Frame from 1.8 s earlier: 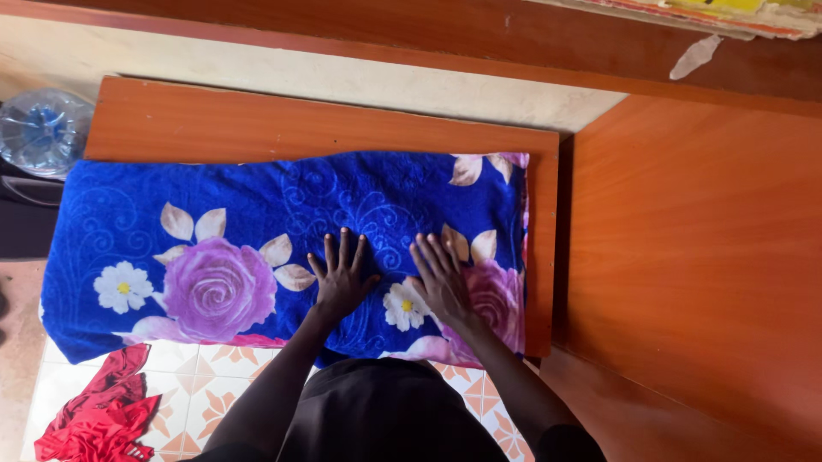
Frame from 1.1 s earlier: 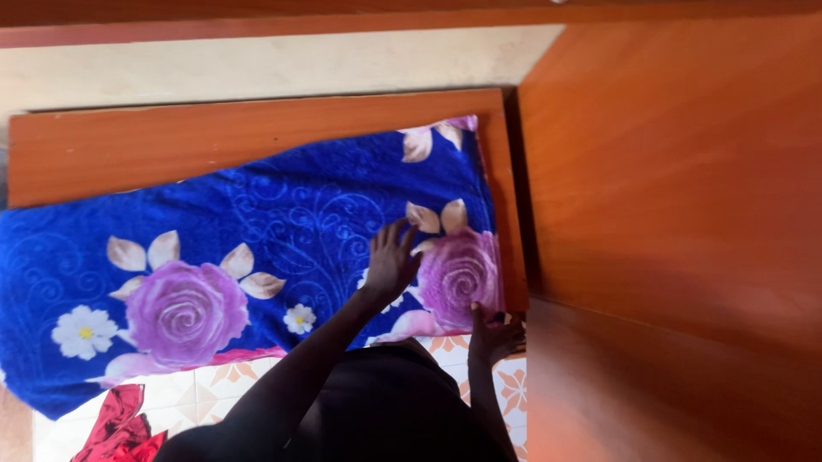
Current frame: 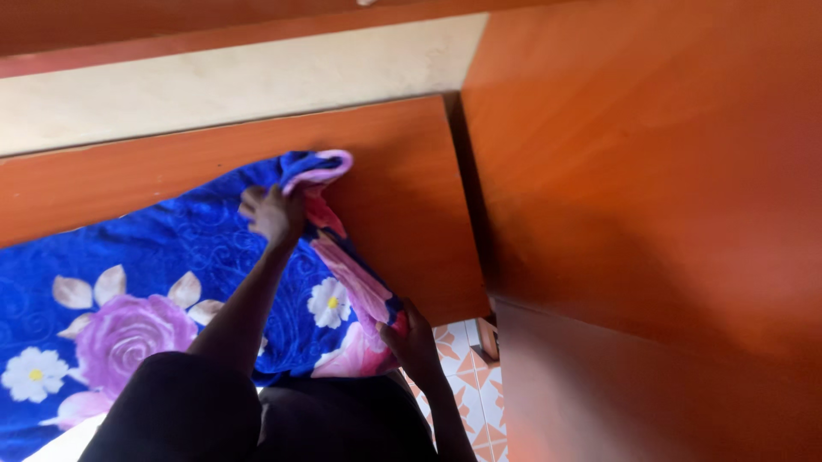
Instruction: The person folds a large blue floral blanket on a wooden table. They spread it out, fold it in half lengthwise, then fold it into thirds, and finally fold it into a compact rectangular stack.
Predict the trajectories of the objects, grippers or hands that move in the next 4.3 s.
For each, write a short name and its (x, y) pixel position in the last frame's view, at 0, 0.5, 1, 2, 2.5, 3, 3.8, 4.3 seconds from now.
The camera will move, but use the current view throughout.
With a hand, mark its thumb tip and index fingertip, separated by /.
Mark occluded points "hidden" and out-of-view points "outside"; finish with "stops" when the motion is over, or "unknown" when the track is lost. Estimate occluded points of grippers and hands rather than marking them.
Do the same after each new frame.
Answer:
blue floral blanket: (199, 282) (210, 271) (262, 262) (72, 336) (80, 337) (132, 315) (113, 323) (95, 317)
left hand: (298, 192)/(283, 196) (346, 138)/(359, 139) (459, 139)/(467, 143) (56, 208)/(66, 194) (134, 347)/(89, 338) (138, 356)/(136, 360) (219, 317)/(194, 287) (182, 358)/(143, 332)
right hand: (380, 324)/(387, 303) (440, 303)/(447, 284) (493, 322)/(510, 310) (154, 416)/(165, 383) (159, 412)/(169, 390) (367, 322)/(372, 342) (335, 366)/(341, 365) (298, 339)/(325, 321)

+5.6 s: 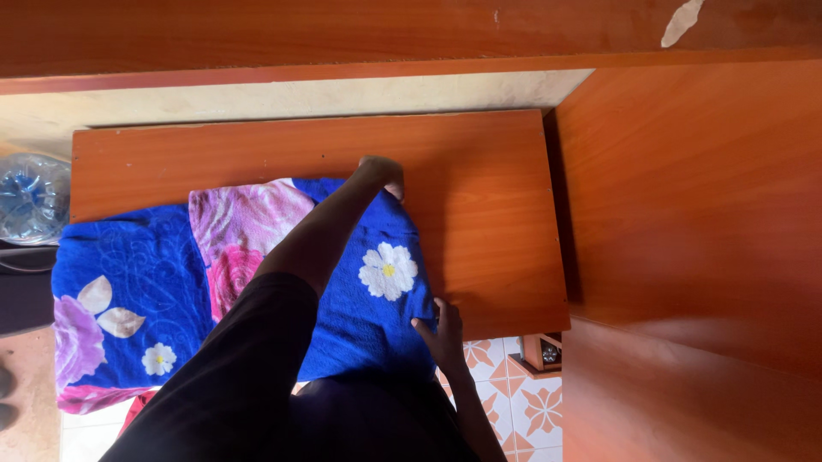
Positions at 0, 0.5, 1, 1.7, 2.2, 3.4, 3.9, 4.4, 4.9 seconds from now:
blue floral blanket: (244, 282) (245, 271) (248, 282) (242, 286) (243, 286) (339, 257) (340, 267) (334, 269) (331, 266)
left hand: (400, 194)/(390, 187) (396, 151)/(389, 133) (398, 200)/(384, 171) (299, 234)/(270, 207) (264, 313)/(226, 287) (426, 276)/(410, 234) (410, 295)/(393, 261) (285, 273)/(252, 248) (267, 267)/(235, 239)
right hand: (414, 322)/(436, 299) (422, 316)/(440, 308) (427, 314)/(442, 308) (428, 308)/(447, 303) (406, 266)/(426, 267) (580, 240)/(603, 246) (411, 295)/(420, 269) (361, 293)/(379, 248) (377, 272)/(397, 234)

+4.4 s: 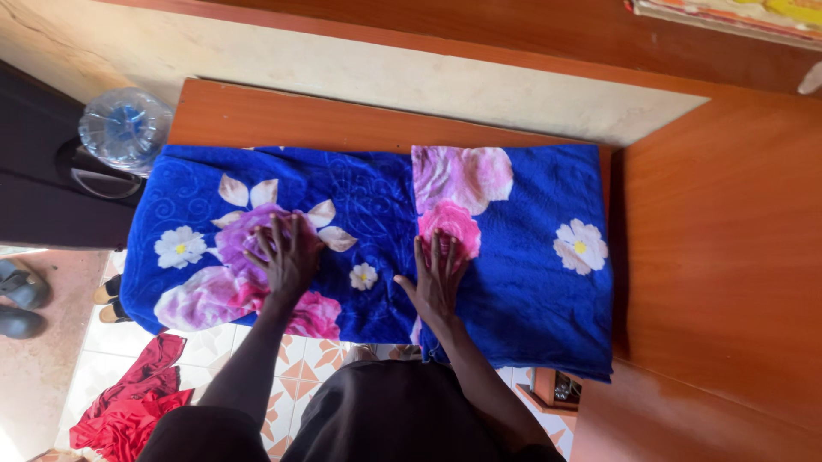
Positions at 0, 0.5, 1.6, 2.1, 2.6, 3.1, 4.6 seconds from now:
blue floral blanket: (372, 250) (370, 248) (381, 266) (322, 267) (323, 264) (336, 253) (357, 217)
left hand: (325, 247)/(300, 217) (310, 238)/(285, 207) (317, 320)/(305, 298) (189, 339)/(182, 335) (152, 329)/(165, 334) (232, 309)/(244, 315) (435, 241)/(434, 222)
right hand: (395, 278)/(420, 238) (412, 261)/(437, 229) (360, 349)/(360, 318) (323, 333)/(323, 311) (250, 340)/(241, 314) (298, 342)/(301, 315) (422, 312)/(445, 296)

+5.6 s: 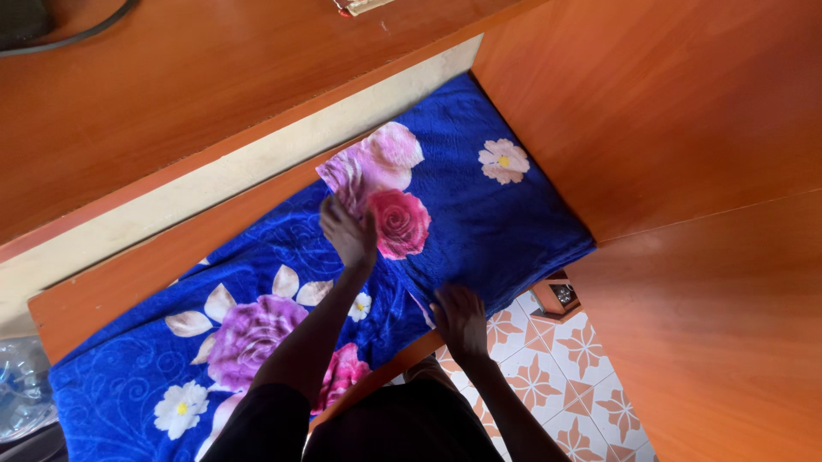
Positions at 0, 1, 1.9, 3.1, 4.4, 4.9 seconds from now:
blue floral blanket: (334, 276) (335, 270) (316, 296) (254, 328) (234, 342) (244, 336)
left hand: (371, 210)/(337, 193) (445, 253)/(431, 214) (433, 211)/(429, 204) (230, 243)/(231, 226) (264, 323)/(221, 318) (324, 304)/(301, 282)
right hand: (432, 306)/(440, 286) (570, 230)/(573, 234) (497, 232)/(503, 216) (321, 408)/(308, 386) (399, 320)/(397, 299) (429, 325)/(425, 311)

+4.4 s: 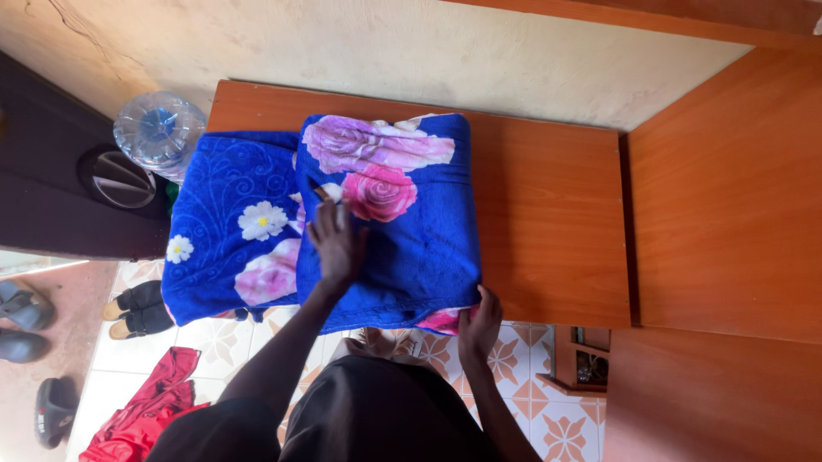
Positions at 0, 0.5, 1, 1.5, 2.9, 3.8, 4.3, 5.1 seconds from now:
blue floral blanket: (340, 225) (345, 227) (344, 228) (342, 215) (340, 224) (334, 237) (327, 234) (323, 242)
left hand: (366, 228)/(344, 200) (416, 248)/(410, 220) (419, 238)/(417, 217) (469, 155)/(467, 134) (378, 251)/(368, 215) (297, 256)/(294, 264) (384, 280)/(371, 245) (336, 272)/(311, 242)
right hand: (468, 304)/(479, 285) (487, 326)/(493, 313) (445, 283)/(464, 260) (442, 294)/(455, 266) (453, 280)/(464, 274) (478, 267)/(484, 277) (398, 275)/(415, 247) (408, 252)/(433, 227)

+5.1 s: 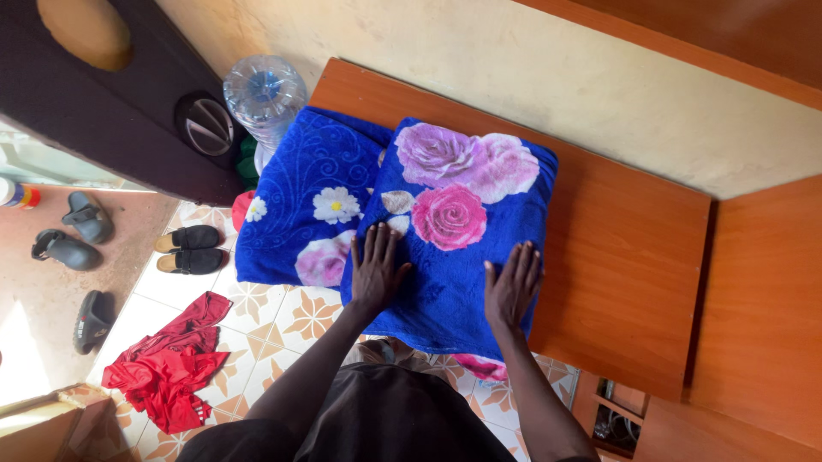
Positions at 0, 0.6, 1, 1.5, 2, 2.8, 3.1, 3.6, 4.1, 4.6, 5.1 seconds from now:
blue floral blanket: (405, 231) (399, 231) (402, 225) (417, 224) (426, 225) (448, 224) (444, 230) (432, 233) (398, 230) (418, 224) (415, 224)
left hand: (409, 263)/(393, 228) (396, 268)/(386, 233) (385, 253)/(376, 225) (376, 245)/(365, 219) (409, 245)/(406, 216) (443, 271)/(450, 253) (407, 287)/(413, 259) (314, 269)/(317, 252) (264, 244)/(264, 232) (213, 220)/(206, 208) (223, 194)/(216, 177)
right hand: (486, 262)/(518, 244) (505, 222)/(543, 207) (512, 267)/(546, 271) (537, 252)/(542, 249) (574, 255)/(578, 256) (533, 270)/(563, 263) (419, 294)/(425, 278) (409, 292)/(414, 280) (313, 275)/(320, 251) (345, 234)/(349, 221) (368, 231)/(376, 218)

